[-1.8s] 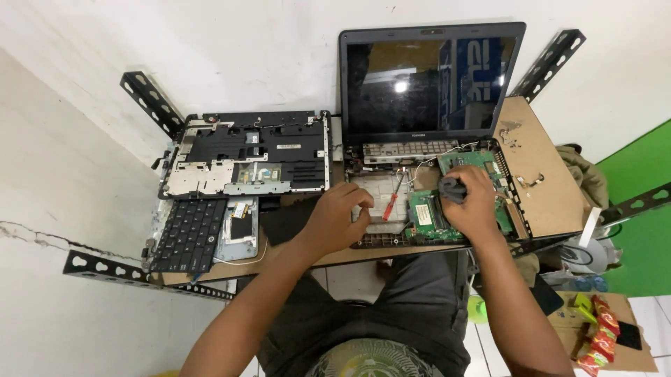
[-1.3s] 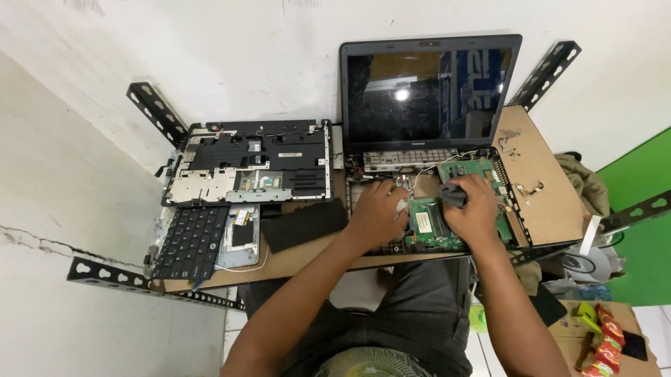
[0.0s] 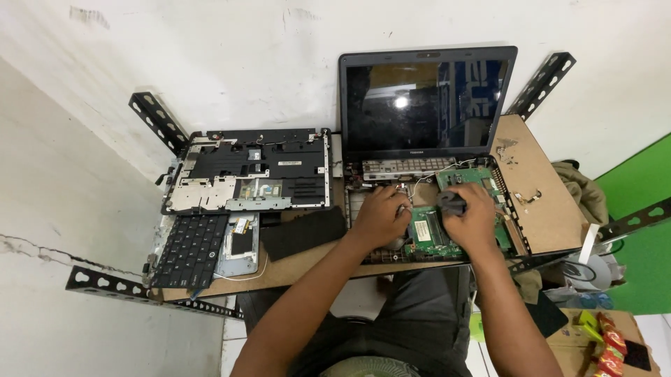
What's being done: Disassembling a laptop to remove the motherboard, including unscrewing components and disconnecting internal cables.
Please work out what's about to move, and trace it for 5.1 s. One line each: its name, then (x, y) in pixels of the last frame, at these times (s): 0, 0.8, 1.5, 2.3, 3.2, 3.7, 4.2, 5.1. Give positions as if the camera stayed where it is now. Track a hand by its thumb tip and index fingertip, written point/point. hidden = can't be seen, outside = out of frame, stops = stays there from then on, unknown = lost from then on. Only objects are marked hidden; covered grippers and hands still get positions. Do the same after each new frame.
left hand: (406, 210)/(406, 210) (407, 211)/(405, 211) (404, 210)/(406, 211) (387, 197)/(394, 209) (370, 203)/(403, 179) unknown

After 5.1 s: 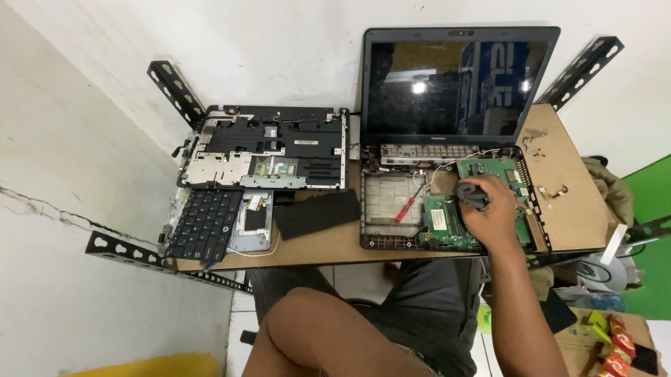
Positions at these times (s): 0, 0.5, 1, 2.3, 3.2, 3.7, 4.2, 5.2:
dark grey cleaning cloth: (472, 195) (474, 198) (472, 199) (472, 200) (472, 200) (466, 203) (467, 204) (454, 198)
right hand: (468, 193)/(460, 182) (469, 193)/(461, 182) (467, 201)/(463, 185) (470, 194)/(459, 186) (470, 197)/(457, 186) (465, 201)/(453, 188) (463, 199)/(451, 189) (446, 208)/(447, 193)

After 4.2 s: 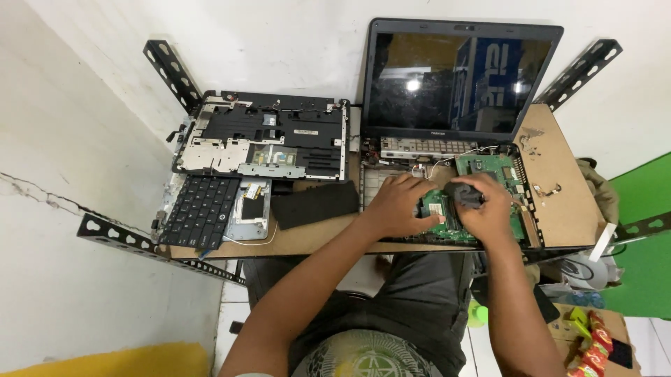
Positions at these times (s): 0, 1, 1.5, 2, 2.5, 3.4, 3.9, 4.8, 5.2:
dark grey cleaning cloth: (465, 195) (453, 189) (452, 198) (452, 200) (446, 209) stops
left hand: (440, 219)/(437, 187) (447, 243)/(436, 172) (444, 243)/(441, 173) stops
right hand: (462, 190)/(451, 180) (445, 199)/(447, 183) (445, 210)/(446, 200) (444, 211)/(448, 205) (441, 218)/(440, 211) (446, 220)/(434, 208) (448, 217)/(436, 207) (445, 221)/(436, 212) (445, 216)/(436, 208)

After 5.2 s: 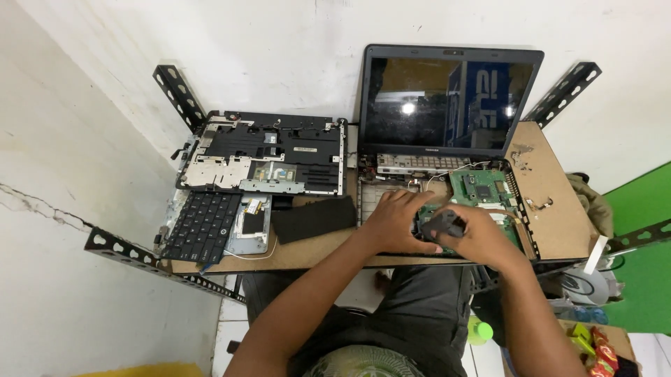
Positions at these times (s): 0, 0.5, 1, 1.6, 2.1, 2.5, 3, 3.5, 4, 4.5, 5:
dark grey cleaning cloth: (442, 224) (446, 219) (449, 221) (447, 225) (449, 231) (452, 238) (452, 239) (454, 238) (453, 231) (456, 237) (453, 239)
right hand: (440, 229)/(431, 222) (443, 226)/(434, 209) (443, 227)/(431, 213) (443, 223)/(427, 215) (446, 228)/(428, 225) (443, 235)/(428, 238) (442, 238)/(429, 242) (446, 235)/(433, 240) (445, 225)/(436, 230) (447, 234)/(433, 236) (447, 236)/(434, 242)

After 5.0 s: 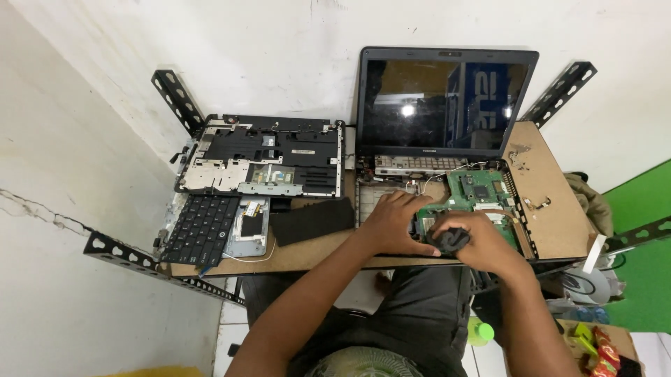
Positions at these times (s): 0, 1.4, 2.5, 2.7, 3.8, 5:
dark grey cleaning cloth: (450, 240) (512, 218) (574, 209) (563, 208) (574, 212) (574, 212)
left hand: (437, 257)/(435, 198) (436, 256)/(434, 201) (407, 211)/(407, 209) (407, 212)/(412, 207) (397, 200)/(405, 194) (415, 209)/(418, 203)
right hand: (445, 236)/(431, 242) (491, 215)/(501, 211) (561, 207)/(574, 202) (559, 211)/(570, 205) (451, 212)/(442, 205) (536, 180)/(534, 171)

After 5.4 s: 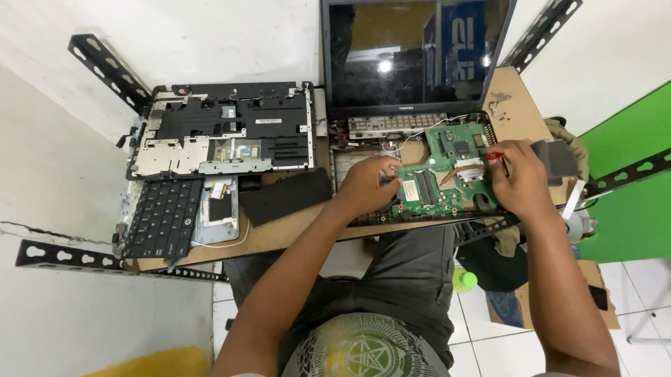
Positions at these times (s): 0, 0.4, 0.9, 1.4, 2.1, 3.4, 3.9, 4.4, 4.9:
red-handled screwdriver: (495, 157) (495, 164) (492, 168) (494, 169) (504, 166) (502, 170) (502, 169) (538, 159) (528, 168)
left hand: (400, 179)/(403, 167) (403, 185)/(405, 170) (403, 185)/(404, 170) (403, 184)/(404, 169) (402, 180)/(401, 169) (404, 187)/(402, 171) (405, 187)/(403, 172) (409, 191)/(405, 169) (409, 193)/(404, 169)
right hand: (497, 160)/(489, 152) (496, 167)/(487, 158) (492, 175)/(485, 162) (493, 172)/(485, 164) (488, 169)/(493, 162) (489, 175)/(493, 166) (489, 173)/(493, 166) (523, 153)/(524, 151) (523, 167)/(515, 161)

